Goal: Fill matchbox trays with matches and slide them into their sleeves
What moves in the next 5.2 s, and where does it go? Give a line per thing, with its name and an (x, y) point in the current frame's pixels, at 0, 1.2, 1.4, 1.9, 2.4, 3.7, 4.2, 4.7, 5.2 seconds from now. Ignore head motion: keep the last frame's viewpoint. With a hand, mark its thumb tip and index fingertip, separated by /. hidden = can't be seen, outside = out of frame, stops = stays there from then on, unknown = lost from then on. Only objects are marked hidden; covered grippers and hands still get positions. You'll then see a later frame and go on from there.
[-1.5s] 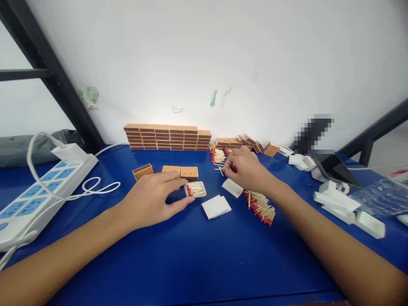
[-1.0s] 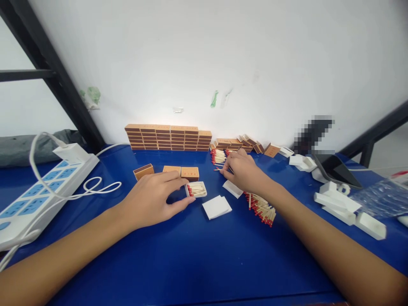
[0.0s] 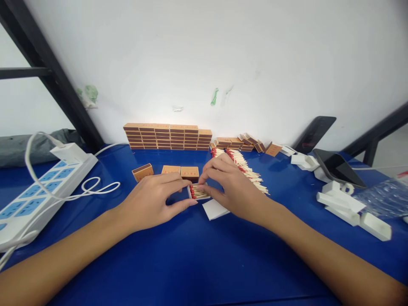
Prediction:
pinch of red-tipped matches: hidden hidden hidden (223, 160) (221, 163) (199, 186) hidden hidden hidden
right hand: (200, 184)/(202, 187) (208, 181)/(208, 184) (204, 188)/(203, 189) (226, 161)/(226, 162) (223, 163)/(221, 164) (202, 183)/(202, 185) (223, 162)/(221, 163) stops

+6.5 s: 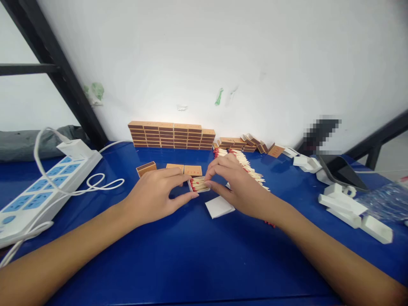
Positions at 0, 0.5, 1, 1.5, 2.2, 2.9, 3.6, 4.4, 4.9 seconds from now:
white tray filled with matches: (200, 184) (200, 185) (200, 186) (198, 193) (198, 194) stops
left hand: (196, 191)/(192, 183) (196, 193)/(193, 180) (194, 195)/(193, 183) (194, 200)/(189, 192) (193, 199)/(194, 197) (194, 203)/(200, 202) (195, 202)/(201, 197) (194, 198)/(193, 181) (187, 183)/(181, 169)
right hand: (208, 181)/(208, 185) (207, 185)/(207, 187) (207, 187)/(207, 189) (206, 188)/(208, 190) (211, 182)/(211, 185) (204, 189)/(202, 195) (204, 190)/(199, 194) (212, 186)/(213, 176) (212, 171)/(211, 169)

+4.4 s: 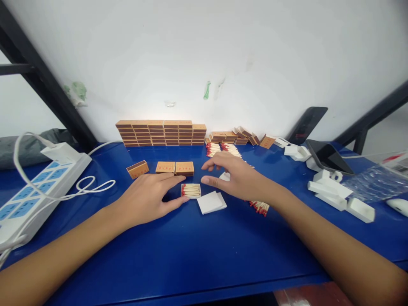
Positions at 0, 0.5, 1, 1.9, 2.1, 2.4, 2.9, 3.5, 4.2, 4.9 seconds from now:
white tray filled with matches: (191, 190) (191, 190) (191, 190) (194, 190) (195, 187) (196, 190) (195, 185) (195, 187) (195, 183) hidden
orange matchbox sleeve: (138, 169) (138, 169) (139, 169) (169, 199) (173, 191) (175, 189) (175, 186) (177, 186) (184, 181) (174, 178)
left hand: (185, 195)/(185, 178) (176, 180)/(171, 167) (148, 166)/(139, 170) (173, 208)/(168, 198) (177, 201)/(173, 190) (178, 200)/(175, 186) (179, 197)/(176, 184) (178, 198)/(177, 184) (183, 196)/(188, 170) (173, 191)/(175, 170)
right hand: (202, 182)/(203, 172) (202, 167)/(201, 165) (198, 182)/(198, 177) (198, 201)/(200, 189) (197, 197)/(201, 185) (197, 201)/(199, 189) (196, 198)/(191, 180) (197, 198)/(188, 186) (189, 200)/(185, 179) (193, 187)/(192, 179)

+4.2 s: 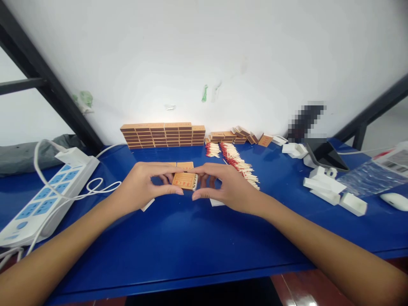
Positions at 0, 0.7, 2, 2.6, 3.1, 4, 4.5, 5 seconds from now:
orange matchbox sleeve: (184, 180) (176, 177) hidden (152, 173) stops
white matchbox tray: (217, 202) (217, 202) (217, 191) (195, 194) (187, 195) (205, 200) (202, 206) (201, 198)
white matchbox tray: hidden hidden (221, 193) (195, 187) (203, 185) hidden hidden hidden
white matchbox tray: (225, 179) (225, 179) (225, 179) hidden hidden (225, 177) (188, 156) (188, 156)
left hand: (184, 193)/(188, 170) (175, 189)/(177, 170) (181, 199)/(175, 196) (194, 201)/(203, 181) (189, 199)/(195, 186) (203, 223)/(200, 209) (198, 215)/(197, 212) (198, 206)/(200, 199)
right hand: (189, 197)/(186, 178) (193, 186)/(192, 178) (220, 202)/(217, 189) (193, 182)/(197, 195) (200, 175)/(211, 196) (227, 186)/(232, 178) (202, 156)/(201, 151) (216, 156)/(218, 158)

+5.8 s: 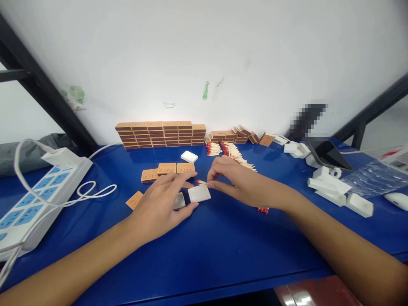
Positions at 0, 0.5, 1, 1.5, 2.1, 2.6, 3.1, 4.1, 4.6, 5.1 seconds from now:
white matchbox tray: (199, 193) (199, 195) (202, 197) (201, 197) (202, 198) (201, 198) (198, 192) (196, 190) (197, 193) (203, 202)
pinch of red-tipped matches: (204, 182) (199, 199) (201, 202) (201, 202) (201, 202) (201, 202) (198, 196) hidden hidden hidden
pinch of red-tipped matches: hidden hidden hidden (213, 153) (214, 155) (214, 158) (213, 163) (197, 190) (197, 196) (203, 206)
left hand: (194, 202)/(198, 175) (195, 201)/(199, 176) (196, 203)/(202, 179) (196, 204)/(202, 179) (196, 204)/(203, 180) (195, 204)/(202, 180) (193, 199)/(198, 175) (193, 197)/(195, 173) (194, 201)/(194, 174) (198, 211)/(202, 182)
right hand: (208, 184)/(211, 188) (207, 195)/(206, 199) (218, 157)/(218, 158) (216, 156)/(213, 156) (217, 156)/(212, 155) (217, 156)/(218, 159) (216, 161)/(219, 163) (202, 184)/(204, 186) (200, 192)/(201, 193) (220, 156)/(220, 156)

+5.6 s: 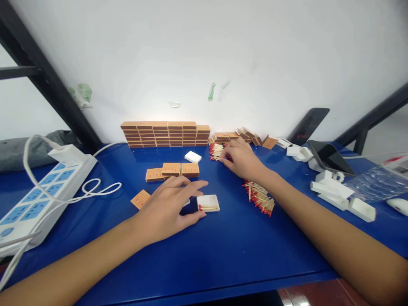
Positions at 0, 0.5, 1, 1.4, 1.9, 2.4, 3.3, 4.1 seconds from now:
pinch of red-tipped matches: (218, 158) (221, 170) (222, 178) (221, 176) (221, 177) (220, 177) (218, 178) (205, 201)
right hand: (222, 157)/(223, 160) (227, 170)/(229, 173) (227, 176)/(228, 178) (225, 174)/(226, 177) (228, 177)/(231, 181) (225, 174)/(227, 179) (219, 178)/(225, 185) (206, 201)/(210, 202)

